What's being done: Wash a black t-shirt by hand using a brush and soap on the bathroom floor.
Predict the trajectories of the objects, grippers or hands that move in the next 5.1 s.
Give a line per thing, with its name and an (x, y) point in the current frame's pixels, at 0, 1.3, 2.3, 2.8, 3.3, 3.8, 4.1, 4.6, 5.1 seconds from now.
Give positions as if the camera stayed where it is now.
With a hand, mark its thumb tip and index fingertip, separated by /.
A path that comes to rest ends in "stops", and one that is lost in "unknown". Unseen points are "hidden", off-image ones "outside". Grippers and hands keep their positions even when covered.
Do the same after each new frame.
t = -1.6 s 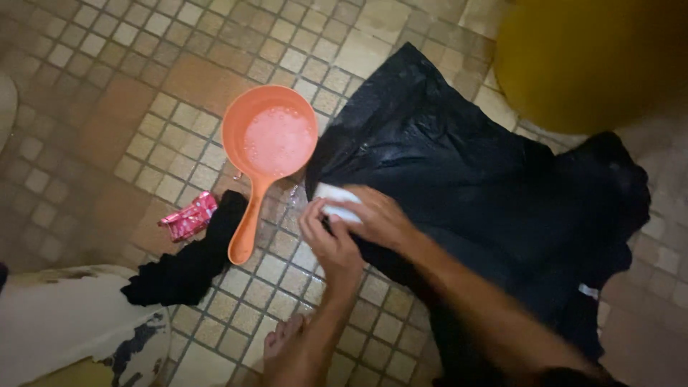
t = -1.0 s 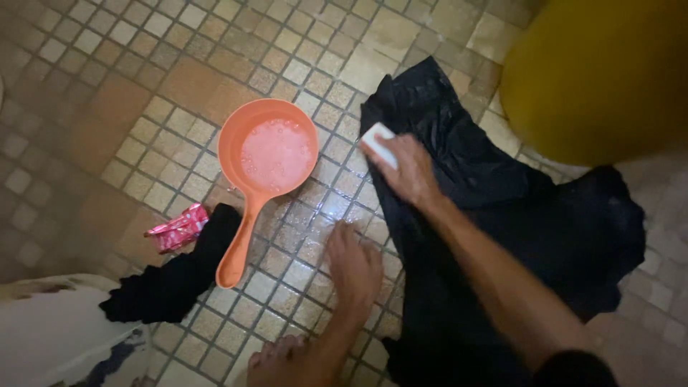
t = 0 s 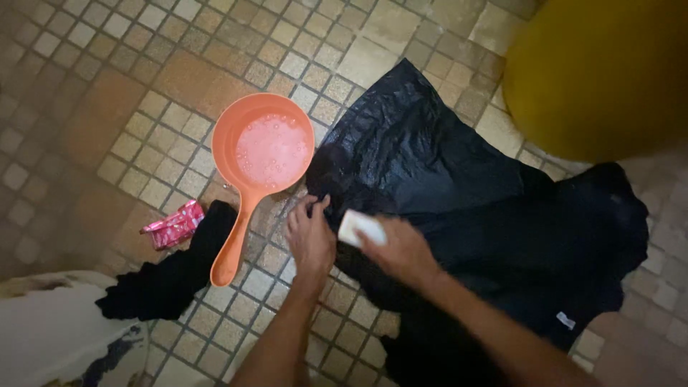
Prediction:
white scrub brush: (362, 229) (369, 124) (372, 180) (369, 140) (438, 111) (429, 228) (472, 157) (545, 267) (510, 274)
left hand: (327, 217)/(323, 196) (364, 224)/(342, 189) (368, 221)/(333, 189) (367, 223)/(336, 186) (367, 221)/(336, 185) (366, 219)/(335, 183) (362, 218)/(334, 183) (358, 214)/(334, 186) (355, 216)/(334, 189)
right hand: (368, 249)/(359, 224) (366, 149)/(370, 128) (372, 205)/(365, 179) (369, 161)/(380, 140) (424, 132)/(427, 115) (425, 249)/(422, 229) (450, 171)/(464, 165) (515, 267)/(530, 264) (490, 278)/(497, 280)

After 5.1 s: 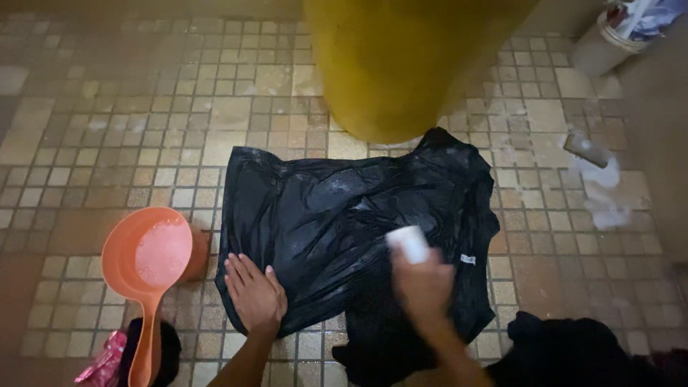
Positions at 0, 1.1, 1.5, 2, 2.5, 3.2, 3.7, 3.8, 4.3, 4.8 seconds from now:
white scrub brush: (409, 245) (358, 260) (455, 202) (346, 220) (361, 295) (486, 270) (507, 277) (481, 277) (489, 276) (341, 283)
left hand: (268, 267)/(240, 254) (268, 269)/(239, 256) (270, 268)/(241, 254) (279, 268)/(261, 245) (280, 266)/(262, 244) (284, 271)/(267, 248) (284, 272)/(265, 249) (283, 271)/(265, 249) (280, 271)/(269, 255) (276, 271)/(269, 255)
right hand: (395, 257)/(405, 256) (356, 274)/(362, 269) (436, 214)/(456, 219) (345, 237)/(354, 226) (363, 311)/(368, 303) (473, 285)/(484, 286) (479, 285)/(501, 301) (456, 282)/(476, 280) (468, 288)/(477, 275) (335, 291)/(347, 281)

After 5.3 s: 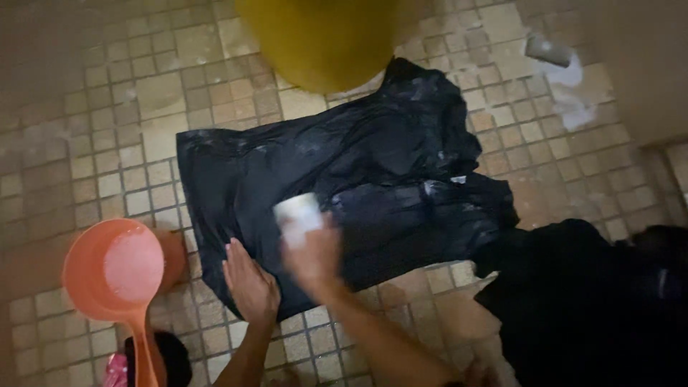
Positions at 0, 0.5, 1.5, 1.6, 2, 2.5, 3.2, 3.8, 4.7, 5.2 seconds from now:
black t-shirt: (339, 193) (332, 195) (338, 193) (342, 195) (332, 199) (330, 204) (329, 200) (334, 201) (320, 204) (325, 203)
white scrub brush: (299, 218) (415, 145) (214, 188) (187, 203) (409, 103) (249, 179) (183, 190) (283, 184) (424, 182) (304, 264)
left hand: (260, 260)/(236, 240) (257, 256)/(227, 241) (255, 262)/(226, 241) (265, 274)/(241, 248) (248, 260)/(219, 244) (244, 262)/(213, 243) (254, 269)/(224, 248) (250, 259)/(222, 243) stops
right hand: (292, 230)/(315, 226) (394, 159)/(409, 144) (218, 206)/(227, 198) (190, 219)/(193, 207) (387, 115)/(404, 113) (251, 197)/(259, 189) (188, 205)/(193, 198) (293, 196)/(299, 185) (410, 199)/(427, 199) (307, 285)/(313, 269)

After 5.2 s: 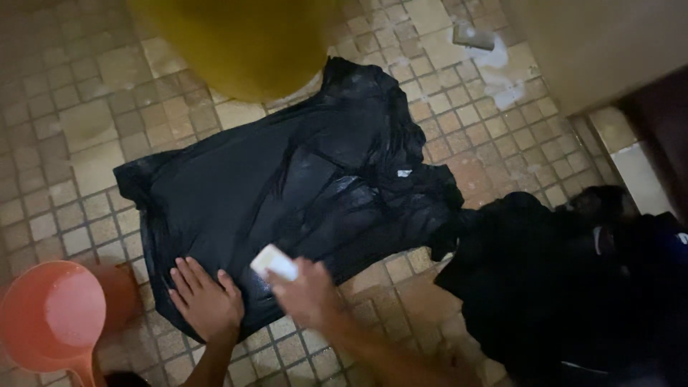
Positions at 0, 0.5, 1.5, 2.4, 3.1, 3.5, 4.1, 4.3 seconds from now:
black t-shirt: (288, 199) (285, 200) (281, 204) (274, 213) (279, 208) (290, 204) (288, 198) (279, 198)
white scrub brush: (274, 264) (339, 222) (199, 305) (369, 202) (377, 131) (240, 185) (269, 187) (313, 175)
left hand: (216, 270)/(185, 258) (212, 272)/(178, 261) (301, 240)/(284, 224) (224, 233)/(217, 217) (211, 263)/(179, 245) (215, 259)/(183, 242) stops
right hand: (280, 284)/(285, 268) (332, 231)/(355, 230) (215, 297)/(239, 279) (358, 228)/(369, 213) (365, 146)/(381, 135) (250, 199)/(258, 182) (276, 200)/(286, 189) (317, 200)/(317, 191)

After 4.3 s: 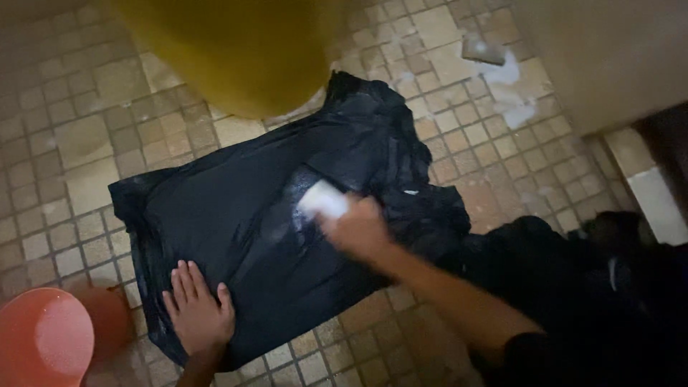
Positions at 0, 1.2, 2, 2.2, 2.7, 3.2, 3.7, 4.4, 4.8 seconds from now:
black t-shirt: (288, 220) (287, 239) (260, 169) (262, 171) (261, 173) (288, 230) (289, 225) (230, 227) (179, 267)
white scrub brush: (324, 202) (508, 230) (500, 234) stops
left hand: (221, 282)/(189, 262) (231, 385)/(220, 347) (118, 191)/(107, 174) (222, 239)/(210, 210) (150, 258)/(156, 249) (149, 261)/(154, 252) (265, 257)/(253, 223) (269, 275)/(220, 167) (173, 261)/(201, 234)
right hand: (327, 226)/(327, 216) (476, 232)/(500, 209) (396, 80)/(398, 68) (344, 181)/(334, 157) (398, 172)/(394, 167) (415, 168)/(407, 159) (315, 241)/(306, 201) (273, 126)/(221, 112) (229, 232)/(160, 238)

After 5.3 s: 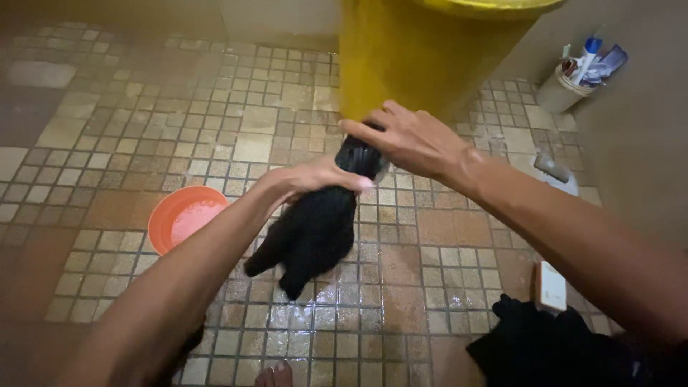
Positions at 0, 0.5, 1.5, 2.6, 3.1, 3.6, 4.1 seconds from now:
black t-shirt: (335, 199) (368, 180) (343, 154) (395, 172) (291, 117) (131, 325) hidden
left hand: (362, 184)/(362, 184) (367, 194)/(357, 184) (356, 129)/(351, 141) (398, 222)/(381, 213) (282, 177)/(261, 147) (209, 332)/(205, 298) outside
right hand: (374, 153)/(346, 131) (393, 181)/(395, 174) (332, 193)/(349, 170) (386, 166)/(385, 172) (482, 181)/(487, 150) unknown

